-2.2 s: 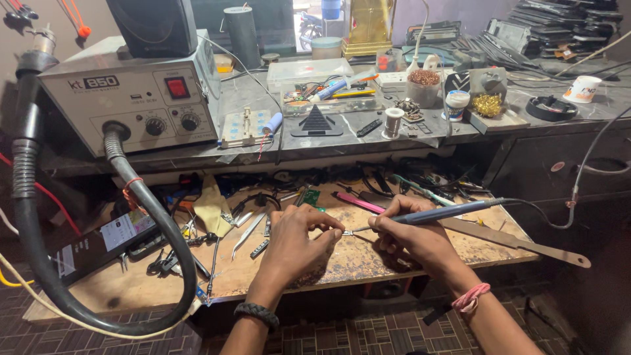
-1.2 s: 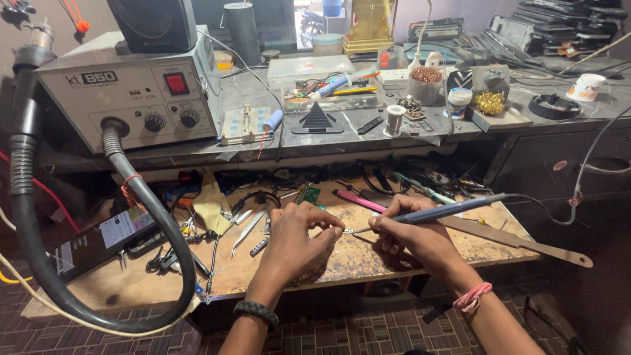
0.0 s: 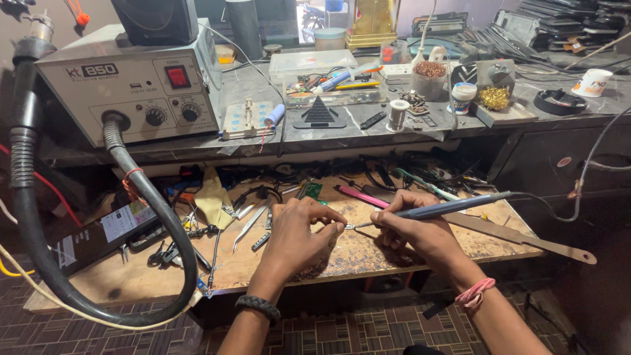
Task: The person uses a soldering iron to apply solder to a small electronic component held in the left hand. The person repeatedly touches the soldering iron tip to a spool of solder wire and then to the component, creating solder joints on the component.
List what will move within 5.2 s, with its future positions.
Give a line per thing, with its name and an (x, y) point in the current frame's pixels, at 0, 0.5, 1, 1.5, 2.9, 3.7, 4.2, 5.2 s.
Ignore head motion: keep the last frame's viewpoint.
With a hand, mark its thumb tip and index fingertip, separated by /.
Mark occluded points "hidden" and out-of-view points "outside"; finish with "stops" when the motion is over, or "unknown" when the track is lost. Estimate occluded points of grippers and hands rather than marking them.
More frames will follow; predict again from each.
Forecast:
left hand: (341, 228)/(341, 226) (341, 228)/(340, 227) (342, 228)/(341, 227) (342, 222)/(336, 221) (331, 236)/(340, 217) (342, 238)/(333, 228) (341, 232)/(336, 221) (342, 231)/(338, 226)
right hand: (378, 216)/(383, 221) (378, 213)/(384, 220) (379, 206)/(385, 214) (392, 205)/(386, 204) (396, 203)/(389, 205) (393, 202)/(383, 203) (382, 214)/(387, 212) (383, 214)/(387, 216)

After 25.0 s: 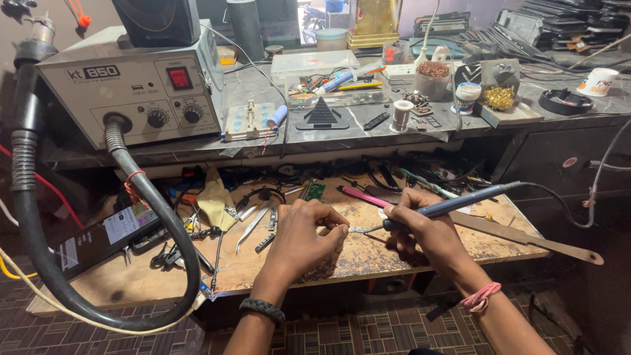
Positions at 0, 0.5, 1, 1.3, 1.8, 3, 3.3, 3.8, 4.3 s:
small narrow circuit board: (357, 230) (357, 231) (358, 231) (358, 233) (355, 221) (353, 220) (341, 238) hidden hidden
left hand: (346, 229)/(342, 229) (346, 230)/(342, 231) (345, 231)/(341, 231) (346, 231)/(342, 230) (344, 224)/(340, 225) (344, 222)/(343, 213) (336, 213)/(341, 209) (354, 239)/(350, 220) (342, 241)/(337, 238)
right hand: (389, 207)/(401, 221) (390, 207)/(403, 219) (395, 207)/(407, 219) (393, 209)/(407, 221) (396, 197)/(406, 213) (394, 195)/(399, 211) (394, 193)/(399, 208) (390, 199)/(396, 201) (391, 208)/(395, 205)

